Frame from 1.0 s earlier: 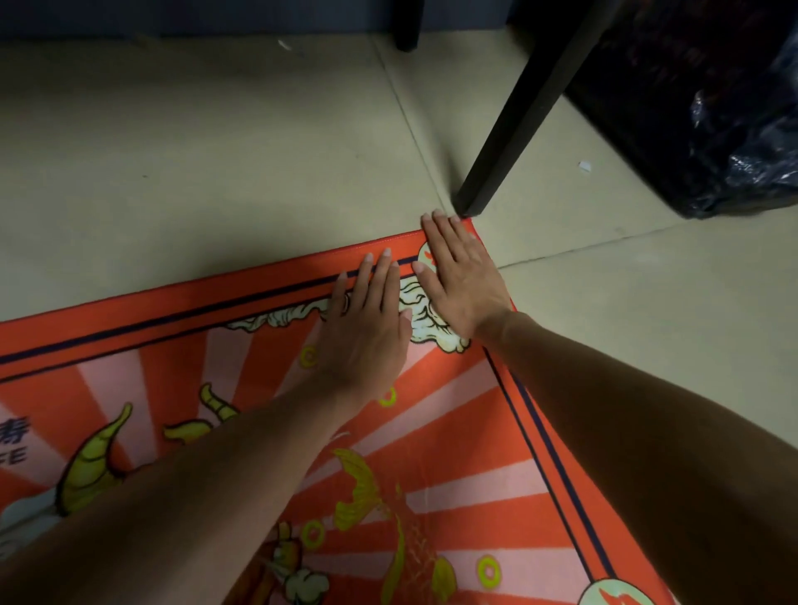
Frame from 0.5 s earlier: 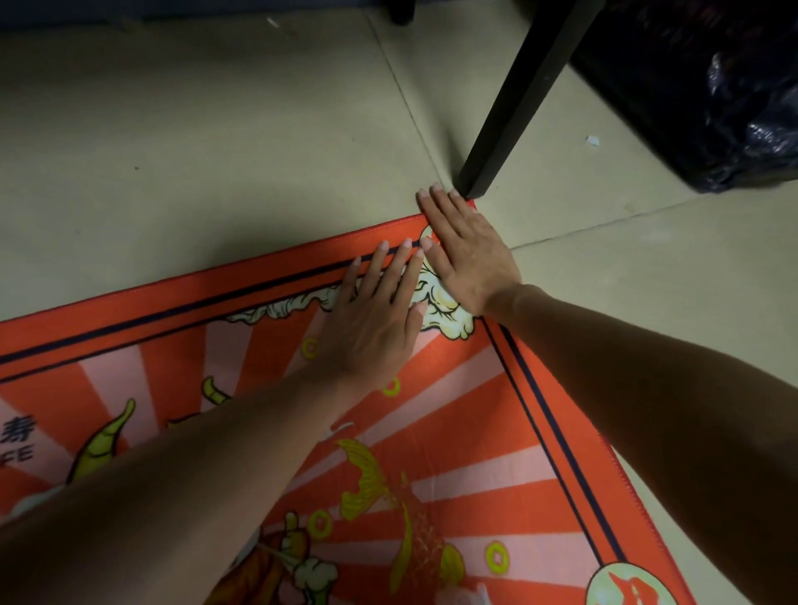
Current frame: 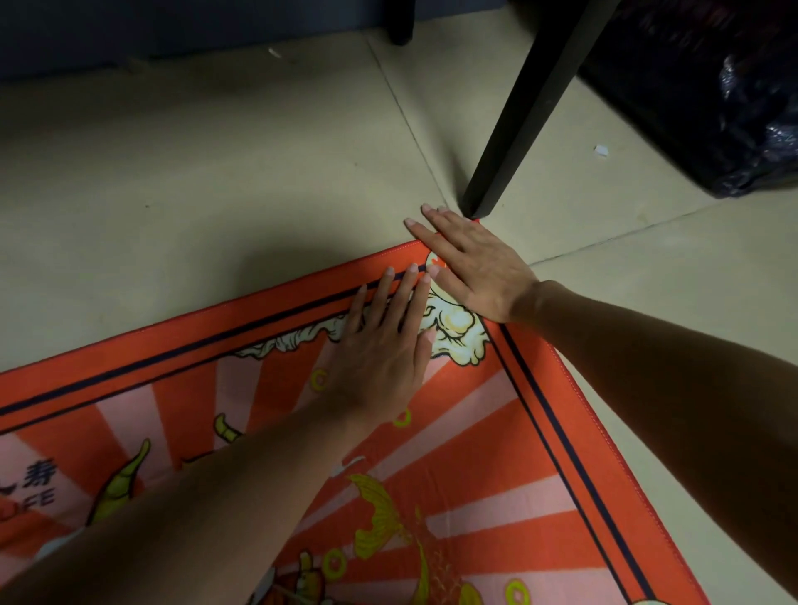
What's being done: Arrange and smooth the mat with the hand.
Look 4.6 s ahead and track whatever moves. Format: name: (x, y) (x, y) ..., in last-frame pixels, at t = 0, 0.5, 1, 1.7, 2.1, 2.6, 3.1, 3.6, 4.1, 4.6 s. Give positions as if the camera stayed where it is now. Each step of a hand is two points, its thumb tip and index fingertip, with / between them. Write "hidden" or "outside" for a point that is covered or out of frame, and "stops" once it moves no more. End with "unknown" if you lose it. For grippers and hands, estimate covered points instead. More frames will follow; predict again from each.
left hand: (427, 329)/(420, 278) (423, 328)/(418, 279) (425, 327)/(420, 279) (423, 326)/(419, 276) (420, 323)/(419, 275) (513, 425)/(497, 368) (509, 422)/(503, 366) (584, 542)/(570, 471) (534, 560)/(544, 495) outside/(515, 591)
right hand: (431, 262)/(417, 219) (449, 259)/(442, 218) (473, 267)/(487, 224) (469, 266)/(484, 223) (487, 376)/(492, 319) (519, 402)/(513, 346) (599, 541)/(595, 469) (620, 573)/(617, 498) (611, 590)/(609, 523) outside/(564, 520)

